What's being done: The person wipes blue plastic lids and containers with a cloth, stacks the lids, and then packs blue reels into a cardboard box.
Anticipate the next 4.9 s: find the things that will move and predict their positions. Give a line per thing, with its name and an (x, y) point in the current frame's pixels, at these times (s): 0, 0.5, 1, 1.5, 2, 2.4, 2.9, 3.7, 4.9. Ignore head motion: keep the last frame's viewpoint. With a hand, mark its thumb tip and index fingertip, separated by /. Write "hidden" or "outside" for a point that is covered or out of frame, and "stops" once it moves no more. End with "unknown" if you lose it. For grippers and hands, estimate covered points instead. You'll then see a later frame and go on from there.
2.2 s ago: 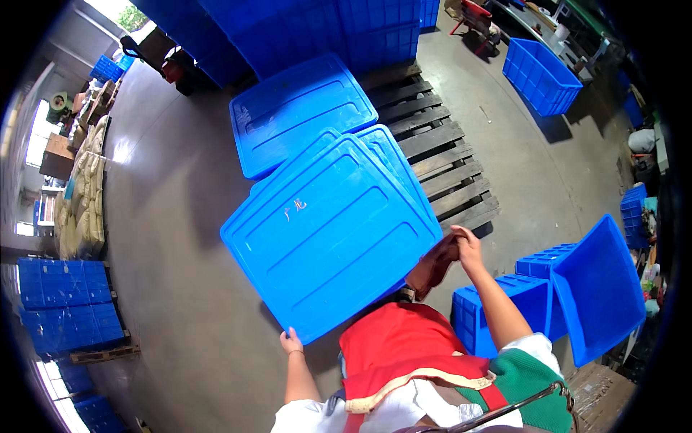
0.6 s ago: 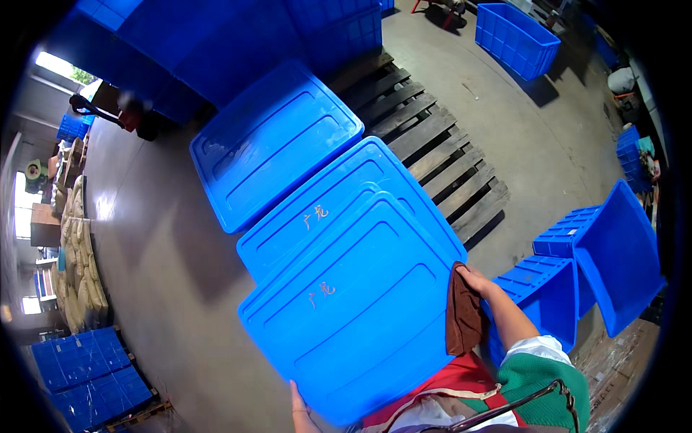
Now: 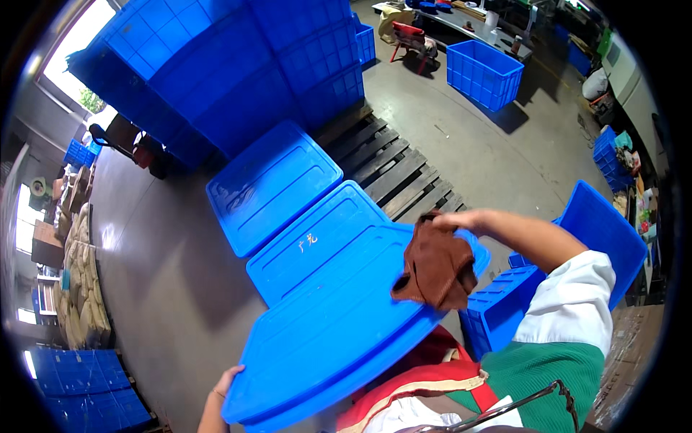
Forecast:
stack of blue plastic lids: (346, 325) (360, 324) (372, 161) (482, 127) (503, 87) (507, 46) (458, 3) outside (342, 11)
dark brown cloth: (436, 265) (428, 289) (477, 187) (550, 191) (556, 151) (566, 112) (520, 40) outside (385, 2)
left hand: (244, 368)/(256, 374) (280, 373)/(286, 373) (277, 262)/(269, 249) (416, 134)/(401, 141) (437, 77)/(429, 85) (450, 35)/(450, 45) (415, 6)/(417, 15) (350, 4)/(352, 11) (311, 18)/(313, 28)
right hand: (429, 234)/(424, 243) (427, 256)/(428, 263) (507, 153)/(496, 139) (567, 159)/(563, 156) (568, 126)/(567, 125) (570, 93)/(571, 96) (520, 25)/(522, 27) outside outside

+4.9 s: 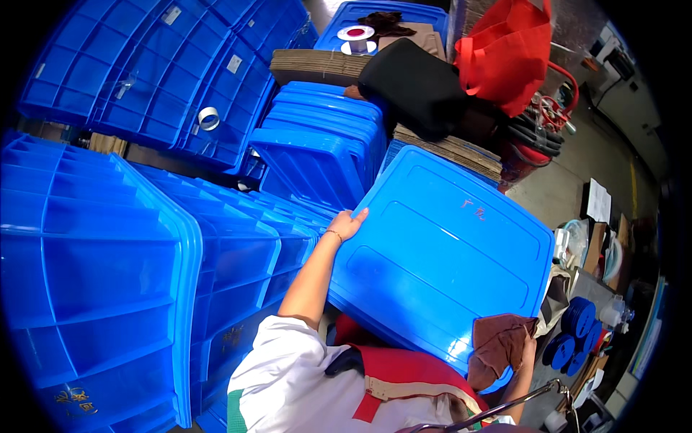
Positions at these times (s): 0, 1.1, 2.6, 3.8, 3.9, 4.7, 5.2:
stack of blue plastic lids: (441, 260) (421, 225) (353, 166) (362, 169) stops
dark brown cloth: (498, 346) (494, 313) (432, 208) (361, 196) stops
left hand: (368, 212)/(358, 221) (353, 158)/(337, 167) (433, 231)/(431, 217) (324, 318)/(326, 321) (323, 314)/(324, 317) (372, 298)/(371, 294) (486, 297)/(482, 291)
right hand: (529, 326)/(522, 329) (517, 293)/(506, 295) (474, 238)/(471, 232) (407, 310)/(409, 299) (438, 320)/(441, 310) (463, 361)/(463, 361) (551, 322)/(548, 322)

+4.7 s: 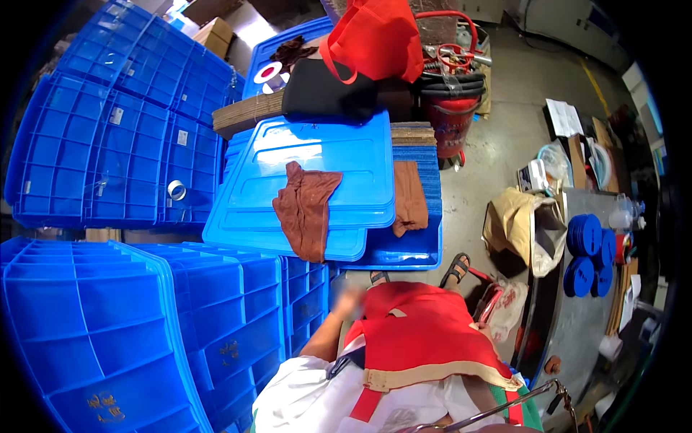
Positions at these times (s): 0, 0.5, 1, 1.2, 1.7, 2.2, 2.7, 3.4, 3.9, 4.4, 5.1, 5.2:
stack of blue plastic lids: (308, 184) (308, 184) (308, 184) (308, 184) (308, 184) (308, 184) (308, 184) (308, 184) (308, 184) (295, 176) (263, 132) (262, 124)
dark brown cloth: (306, 208) (306, 208) (306, 208) (306, 208) (306, 208) (306, 208) (302, 208) (407, 154) (420, 157) (415, 153) (405, 144) (405, 144)
left hand: (361, 296)/(360, 292) (462, 256)/(457, 252) (562, 254)/(577, 238) (627, 218)/(624, 206) (526, 12)/(551, 18) (560, 19)/(547, 2) (332, 229)/(316, 230) (433, 150)/(428, 150) (326, 281)/(336, 288) (335, 187)/(323, 206) (294, 106)/(278, 124) (277, 120)/(277, 124)
right hand: (474, 326)/(473, 325) (553, 254)/(551, 255) (545, 237)/(546, 234) (547, 214)/(547, 213) (529, 148)/(528, 149) (509, 99)/(506, 99) (504, 107)/(504, 110) (432, 148)/(420, 151) (425, 159)/(422, 157) (407, 162)/(374, 138) (350, 125)/(330, 88) (341, 111)/(324, 76)

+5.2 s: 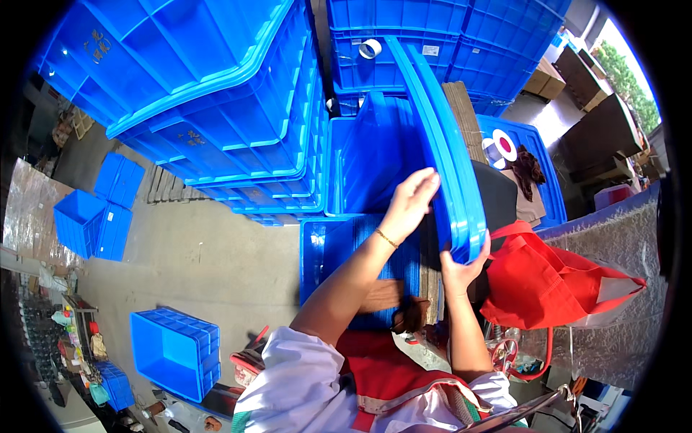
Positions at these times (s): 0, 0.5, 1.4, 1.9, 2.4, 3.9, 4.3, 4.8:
stack of blue plastic lids: (441, 152) (485, 157) (382, 234) (397, 226) (395, 223) (414, 251) (390, 132) (373, 146)
left hand: (438, 183)/(436, 178) (429, 228)/(432, 235) (351, 246)/(311, 221) (398, 233)/(351, 188) (368, 213)/(336, 162) (363, 335)/(381, 326) (355, 221)/(380, 221) (308, 351)/(303, 353)
right hand: (449, 247)/(489, 231) (510, 193)/(540, 175) (427, 317)/(417, 319) (436, 305)/(421, 294) (432, 310)/(415, 297) (451, 278)/(466, 245) (424, 81)/(454, 69) (435, 297)/(439, 283)

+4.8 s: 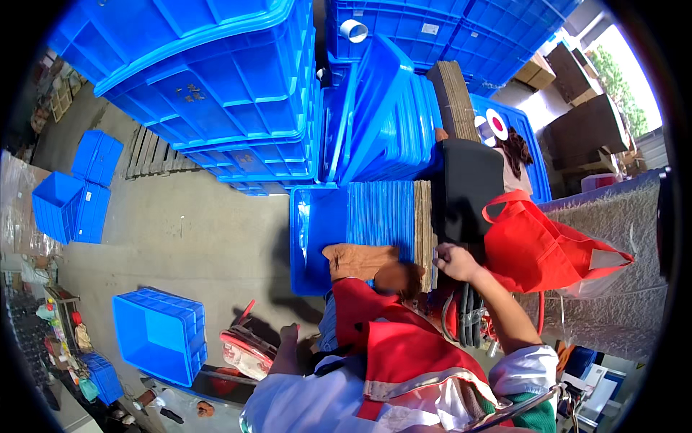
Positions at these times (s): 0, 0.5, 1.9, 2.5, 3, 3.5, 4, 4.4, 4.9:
stack of blue plastic lids: (373, 108) (373, 108) (365, 113) (359, 103) (360, 123) (365, 104) (363, 116) stops
dark brown cloth: (398, 279) (394, 281) (387, 288) (385, 289) (384, 290) (385, 291) (392, 287) (424, 199) (406, 134)
left hand: (298, 325)/(293, 328) (324, 317)/(320, 314) (380, 81)/(365, 75) (341, 180)/(329, 171) (352, 195)/(331, 171) (371, 126)/(365, 101) (335, 236)/(329, 221) (308, 329)/(302, 327) (295, 328)/(294, 325)
right hand: (435, 262)/(437, 249) (410, 296)/(415, 292) (398, 284)/(406, 283) (401, 281)/(407, 280) (401, 282)/(409, 281) (403, 282)/(411, 282) (414, 271)/(420, 274) (453, 181)/(453, 179) (449, 164)/(456, 160)

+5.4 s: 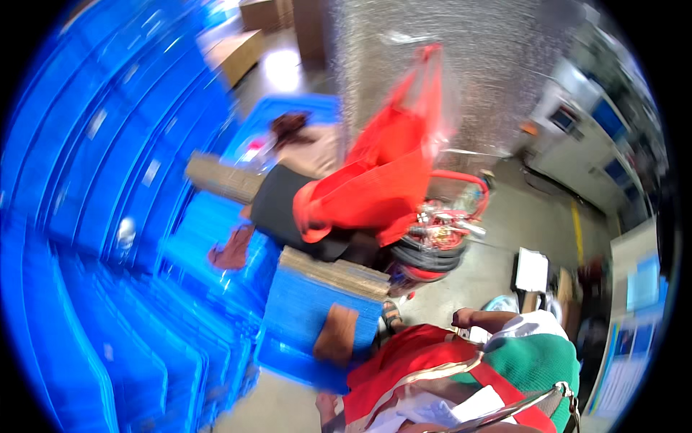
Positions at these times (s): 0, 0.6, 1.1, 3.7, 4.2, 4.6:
left hand: (327, 391)/(329, 390) (398, 290)/(394, 289) (458, 263)/(452, 259) unknown
right hand: (448, 328)/(454, 325) (462, 363)/(462, 365) (502, 312)/(501, 319) (445, 73)/(446, 76) (442, 49)/(442, 51) (442, 49)/(450, 51)

